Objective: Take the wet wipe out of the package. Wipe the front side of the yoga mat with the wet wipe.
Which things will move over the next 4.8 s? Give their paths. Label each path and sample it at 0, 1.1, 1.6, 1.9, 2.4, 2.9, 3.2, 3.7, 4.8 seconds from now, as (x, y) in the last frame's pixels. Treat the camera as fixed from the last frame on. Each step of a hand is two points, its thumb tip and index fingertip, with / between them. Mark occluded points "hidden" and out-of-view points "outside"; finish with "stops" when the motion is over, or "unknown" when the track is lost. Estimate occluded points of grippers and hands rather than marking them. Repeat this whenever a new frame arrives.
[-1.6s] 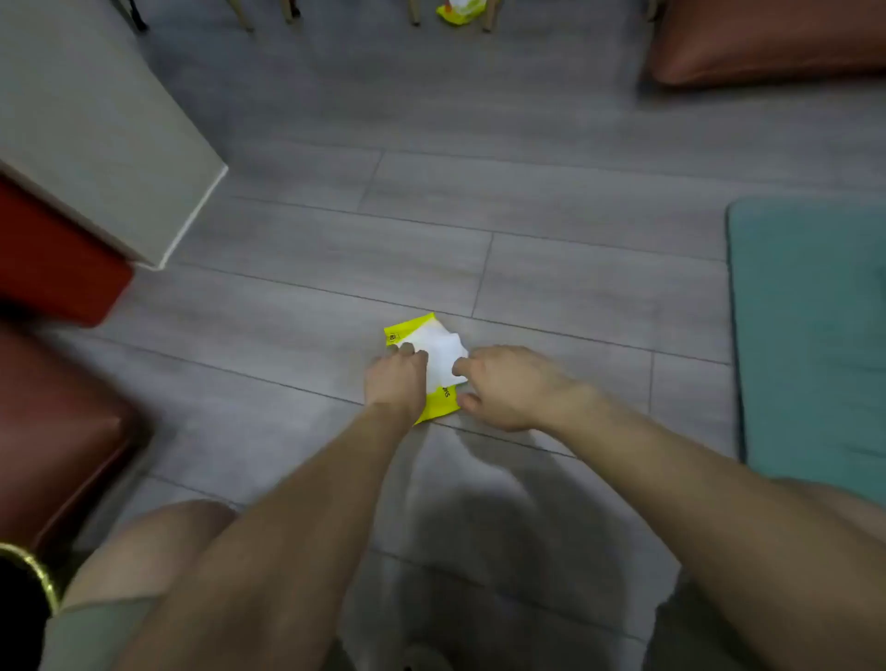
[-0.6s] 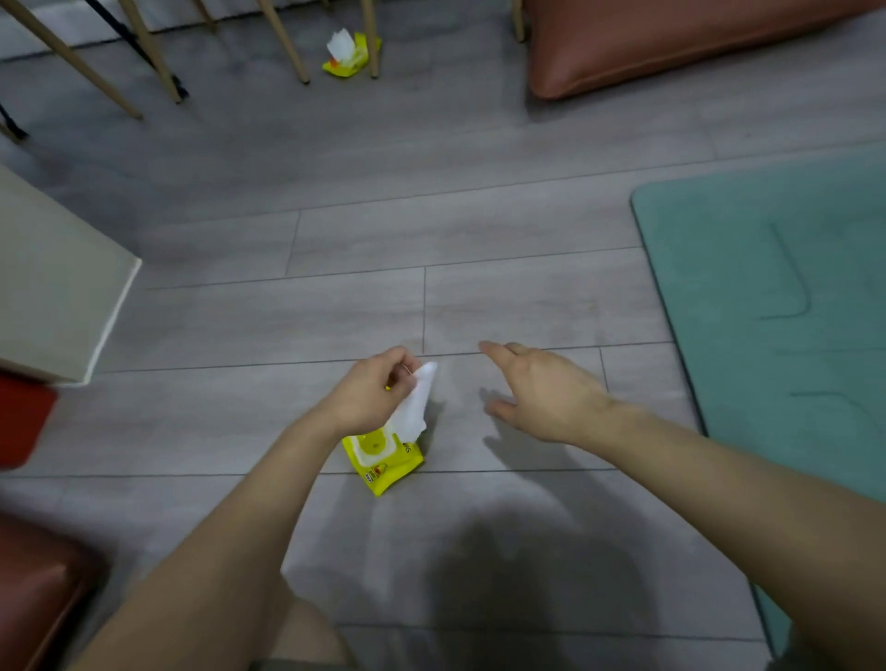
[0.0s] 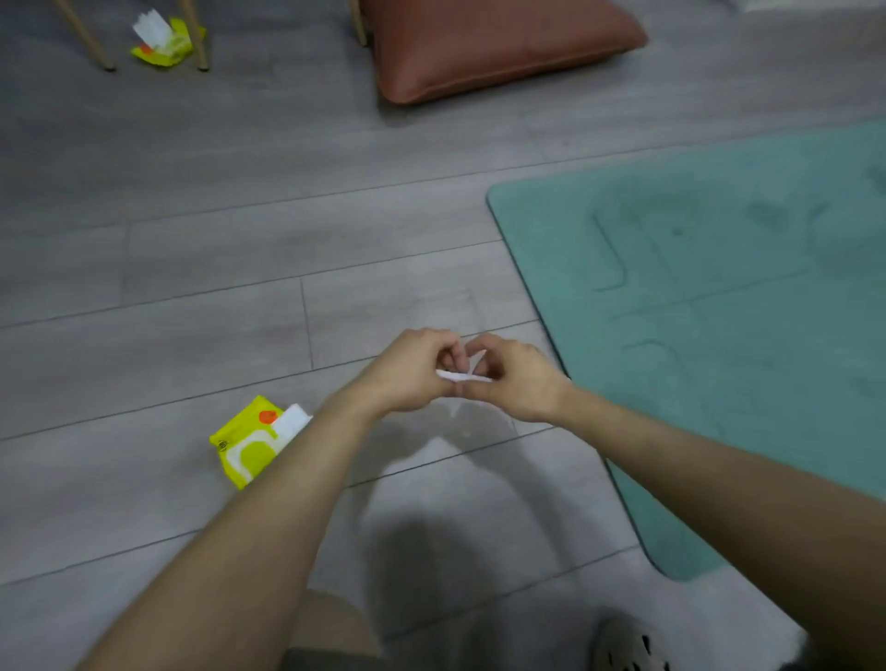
white wet wipe: (464, 376) (684, 293) (637, 289) (626, 377) (630, 360) (629, 355) (663, 325) (629, 355) (660, 418)
left hand: (461, 395)/(457, 376) (628, 426)/(605, 340) (638, 426)/(615, 339) (635, 423)/(624, 339) (612, 417)/(623, 339) (612, 417)/(621, 338) (612, 418)/(612, 332) (618, 419)/(598, 325) (610, 420)/(603, 359)
right hand: (453, 389)/(467, 370) (689, 295)/(676, 290) (659, 308)/(639, 282) (659, 409)/(626, 381) (637, 402)/(620, 365) (636, 387)/(620, 352) (650, 357)/(658, 318) (631, 401)/(618, 355) (676, 455)/(659, 410)

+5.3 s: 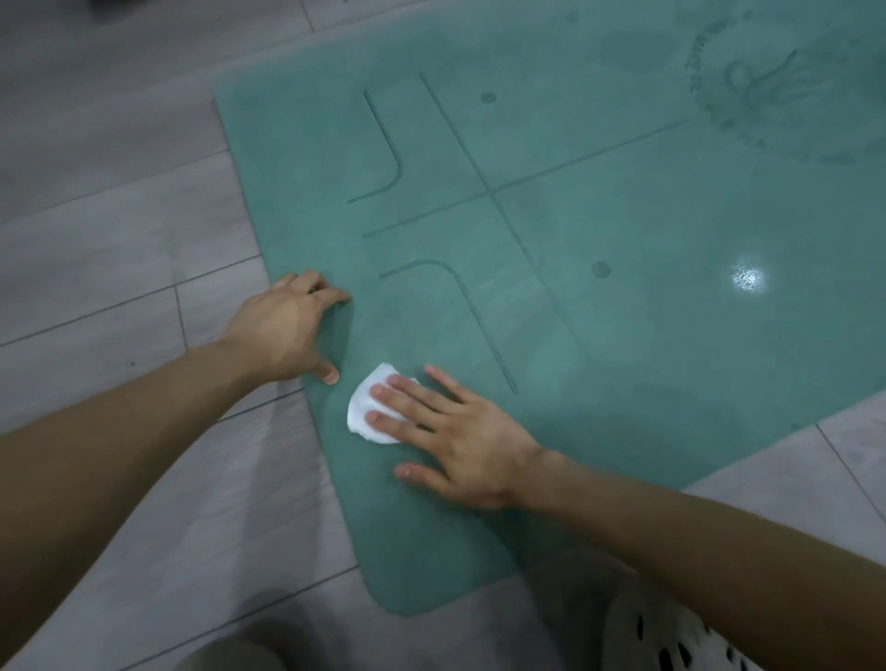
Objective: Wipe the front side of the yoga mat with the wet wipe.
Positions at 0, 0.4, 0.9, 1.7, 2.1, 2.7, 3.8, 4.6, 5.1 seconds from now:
white wet wipe: (379, 404) (375, 349) (323, 315) (302, 285) (272, 289) (377, 218) (286, 354) (381, 294) (369, 333)
left hand: (347, 386)/(349, 294) (345, 384)/(329, 273) (335, 376)/(306, 272) (229, 264)/(274, 230) (223, 265)/(279, 228) (253, 289)/(285, 229) (252, 321)/(293, 263) (258, 368)/(312, 315) (262, 394)/(319, 345)
right hand: (396, 463)/(377, 400) (385, 421)/(373, 350) (339, 375)/(326, 317) (312, 342)/(308, 287) (265, 345)/(276, 294) (340, 253)/(382, 221) (307, 408)/(295, 351) (390, 328)/(395, 284) (361, 398)/(373, 332)

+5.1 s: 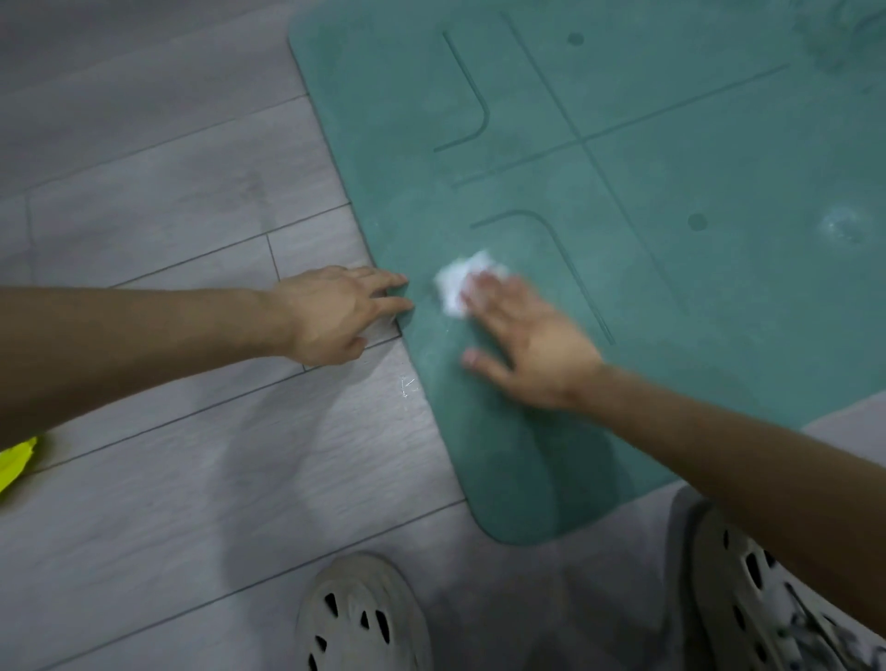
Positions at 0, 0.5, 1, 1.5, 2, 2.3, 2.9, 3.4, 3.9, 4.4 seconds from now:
white wet wipe: (468, 282) (430, 420) (483, 377) (600, 271) (643, 234) (495, 470) (501, 377) (494, 482) (561, 485) (646, 419)
left hand: (365, 340)/(414, 294) (365, 359)/(411, 300) (382, 402)/(440, 350) (400, 438)/(453, 378) (403, 463)/(452, 379) (405, 467)/(452, 379) (379, 460)/(443, 385) (382, 427)/(437, 383) (443, 415)/(449, 392) (469, 408)/(477, 389)
right hand: (464, 345)/(468, 283) (470, 473)/(434, 417) (517, 417)/(489, 364) (604, 316)/(597, 264) (630, 281)/(633, 235) (547, 507)/(499, 462) (533, 418)/(502, 370) (510, 547)/(498, 482) (566, 547)/(573, 483) (599, 478)/(638, 418)

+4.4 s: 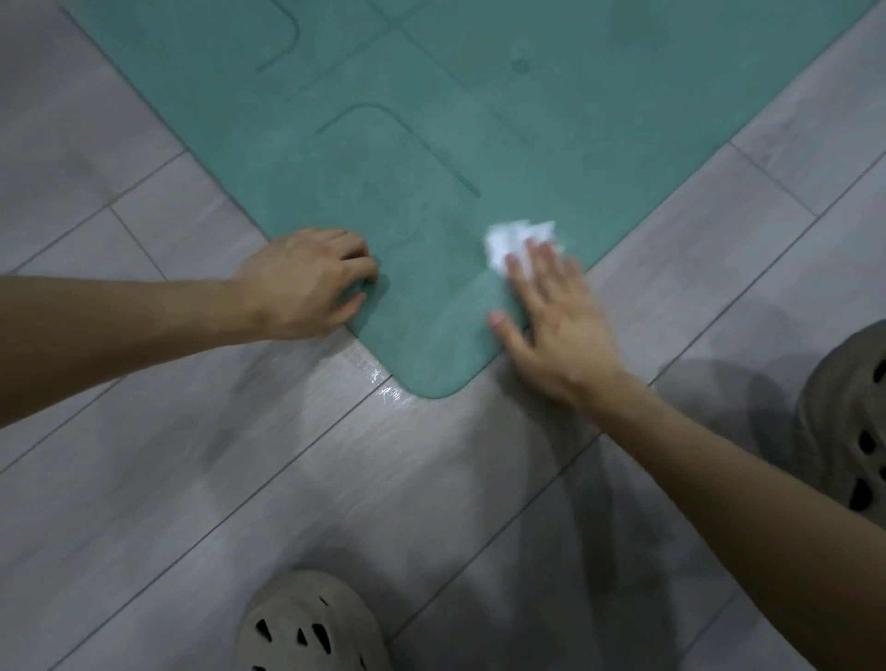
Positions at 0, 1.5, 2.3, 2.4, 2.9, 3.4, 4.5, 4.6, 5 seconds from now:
white wet wipe: (518, 244) (465, 125) (419, 195) (485, 66) (587, 101) (666, 102) (526, 256) (578, 155) (523, 214)
left hand: (364, 294)/(368, 277) (373, 255)/(367, 253) (407, 242)/(395, 231) (430, 253)/(412, 233) (484, 220)/(474, 176) (509, 263)/(504, 201) (512, 258)/(512, 189) (512, 250)/(520, 183) (503, 236)/(467, 130)
right hand: (495, 309)/(516, 249) (470, 173)/(468, 127) (466, 230)/(425, 193) (501, 106)/(487, 72) (594, 151)/(588, 99) (640, 153)/(658, 110) (563, 313)/(530, 259) (600, 208)/(583, 155) (560, 265)/(530, 215)

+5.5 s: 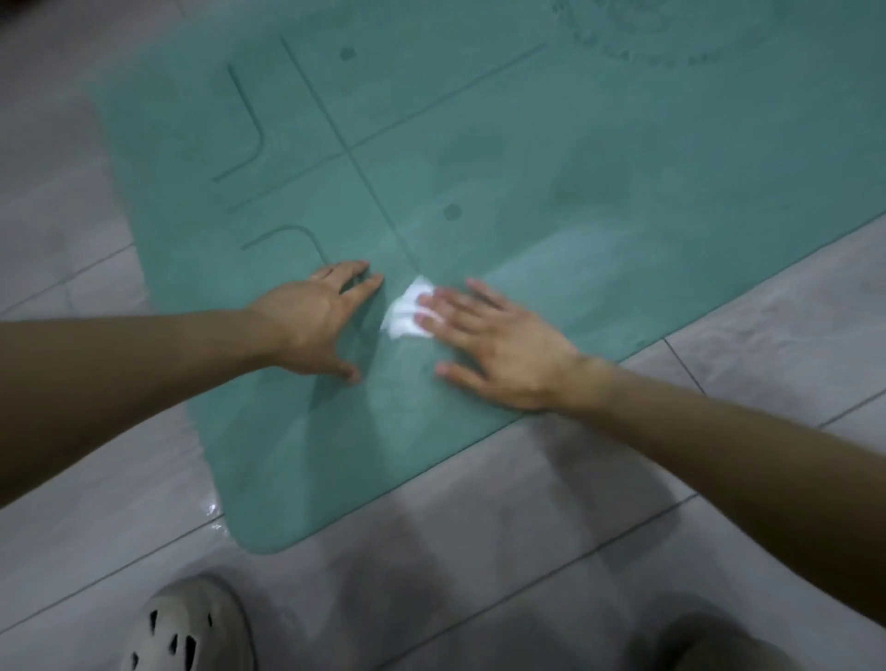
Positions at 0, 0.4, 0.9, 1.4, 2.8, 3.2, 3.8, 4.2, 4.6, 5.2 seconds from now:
white wet wipe: (410, 310) (388, 310) (289, 350) (247, 376) (247, 475) (333, 423) (432, 266) (340, 316) (372, 215) (360, 186)
left hand: (368, 380)/(380, 269) (257, 381)/(249, 372) (124, 432)/(132, 436) (177, 428)/(166, 384) (172, 423)/(155, 374) (259, 366)/(253, 317) (339, 285)/(334, 254) (326, 237)/(321, 217) (334, 193)/(331, 174) (318, 170)/(313, 143)
right hand: (435, 365)/(421, 309) (381, 391)/(388, 317) (301, 419)/(291, 356) (278, 423)/(257, 376) (295, 495)/(255, 478) (373, 468)/(341, 422) (452, 317)/(439, 270) (368, 368)/(348, 320) (373, 274)/(373, 223) (385, 222)/(371, 188)

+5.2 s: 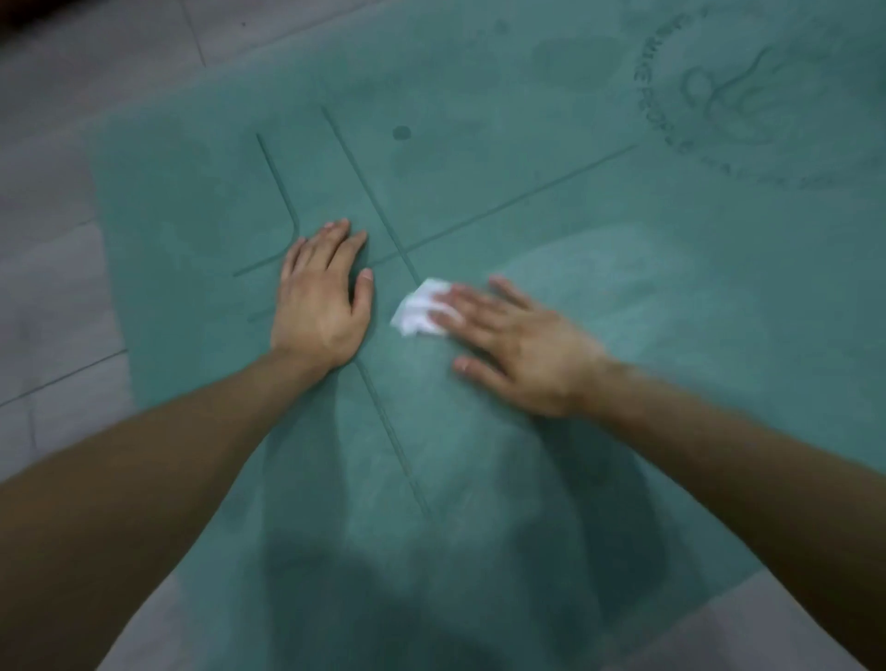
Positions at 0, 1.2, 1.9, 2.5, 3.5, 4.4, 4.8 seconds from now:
white wet wipe: (424, 309) (490, 173) (327, 303) (596, 338) (739, 486) (743, 504) (825, 424)
left hand: (363, 271)/(357, 236) (326, 275)/(334, 239) (234, 334)/(240, 303) (365, 371)/(352, 341) (582, 613)/(629, 461) (581, 613)/(632, 484) (603, 558)/(629, 483)
right hand: (455, 358)/(433, 307) (470, 209)/(488, 173) (345, 357)/(340, 307) (557, 408)/(593, 339) (720, 593)/(725, 484) (751, 616)/(738, 503) outside/(804, 393)

